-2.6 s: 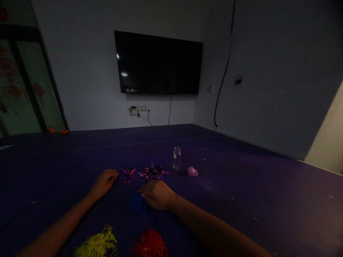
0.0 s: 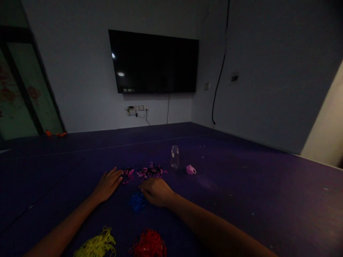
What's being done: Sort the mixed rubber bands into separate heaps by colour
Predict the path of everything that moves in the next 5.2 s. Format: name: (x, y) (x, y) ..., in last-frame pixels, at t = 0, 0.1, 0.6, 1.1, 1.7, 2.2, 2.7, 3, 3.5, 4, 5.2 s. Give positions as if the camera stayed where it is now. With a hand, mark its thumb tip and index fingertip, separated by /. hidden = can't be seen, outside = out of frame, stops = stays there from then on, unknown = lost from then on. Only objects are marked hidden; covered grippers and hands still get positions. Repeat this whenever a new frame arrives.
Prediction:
left hand: (122, 179)/(125, 174) (121, 178)/(123, 176) (119, 176)/(121, 176) (121, 178)/(123, 173) (113, 179)/(119, 172) (114, 180)/(121, 177) (116, 178)/(119, 179) (115, 175)/(116, 176) (114, 173)/(113, 175) (118, 177)/(120, 179) (116, 175)/(116, 178)

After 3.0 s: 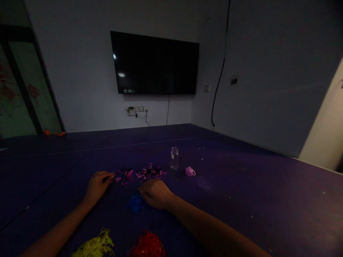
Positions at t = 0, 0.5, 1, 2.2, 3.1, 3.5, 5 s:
dark rubber band: hidden hidden hidden (114, 177) (125, 180) (134, 190) hidden
left hand: (114, 176)/(115, 177) (113, 173)/(112, 176) (117, 178)/(118, 180) (115, 176)/(115, 178) (124, 180)/(126, 181) (132, 189)/(133, 188) (106, 178)/(105, 179)

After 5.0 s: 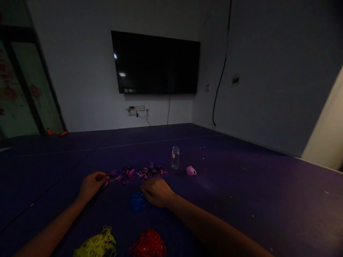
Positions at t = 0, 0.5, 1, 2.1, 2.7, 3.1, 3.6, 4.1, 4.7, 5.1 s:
left hand: (108, 177)/(107, 178) (104, 176)/(105, 175) (107, 177)/(106, 175) (106, 173)/(107, 170) (105, 175)/(108, 168) (106, 175)/(108, 170) (106, 175)/(109, 174) (108, 173)/(108, 174) (105, 174)/(107, 172) (105, 174)/(108, 170)

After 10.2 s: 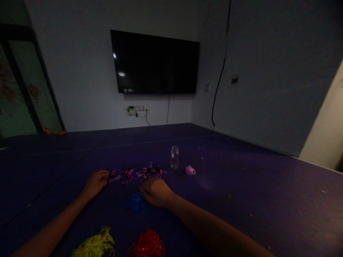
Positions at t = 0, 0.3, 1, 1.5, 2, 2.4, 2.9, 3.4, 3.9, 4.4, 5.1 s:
dark rubber band: hidden hidden hidden hidden hidden hidden (108, 174) (135, 190) hidden hidden hidden
left hand: (107, 177)/(112, 178) (108, 175)/(113, 176) (107, 178)/(114, 175) (106, 177)/(112, 177) (105, 179)/(113, 176) (104, 180)/(111, 176) (109, 173)/(115, 168) (133, 192)/(136, 191) (128, 179)/(130, 180) (112, 178)/(116, 173) (110, 175)/(110, 179)
right hand: (142, 192)/(142, 195) (142, 192)/(142, 195) (142, 192)/(143, 195) (142, 192)/(143, 195) (142, 193)/(142, 195) (142, 192)/(142, 195) (143, 190)/(143, 192) (146, 183)/(146, 187) (145, 184)/(145, 187) (147, 192)/(139, 188) (145, 191)/(140, 189)

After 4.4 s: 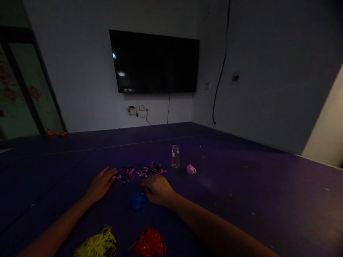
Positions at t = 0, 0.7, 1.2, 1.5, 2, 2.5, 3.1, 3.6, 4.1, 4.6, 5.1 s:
dark rubber band: hidden hidden hidden hidden hidden hidden hidden hidden (110, 176) (131, 181) (135, 185)
left hand: (114, 177)/(118, 173) (111, 174)/(112, 179) (115, 177)/(118, 176) (114, 176)/(118, 174) (114, 176)/(118, 173) (114, 176)/(118, 172) (113, 174)/(116, 175) (109, 174)/(112, 172) (111, 173)/(112, 172) (130, 181)/(130, 182) (133, 184)/(134, 184)
right hand: (148, 191)/(141, 188) (147, 190)/(141, 189) (147, 190)/(142, 190) (146, 190)/(142, 189) (147, 190)/(142, 189) (147, 191)/(142, 190) (146, 190)/(142, 189) (147, 190)/(142, 189) (147, 190)/(141, 189) (149, 188)/(143, 185) (158, 178)/(152, 177)

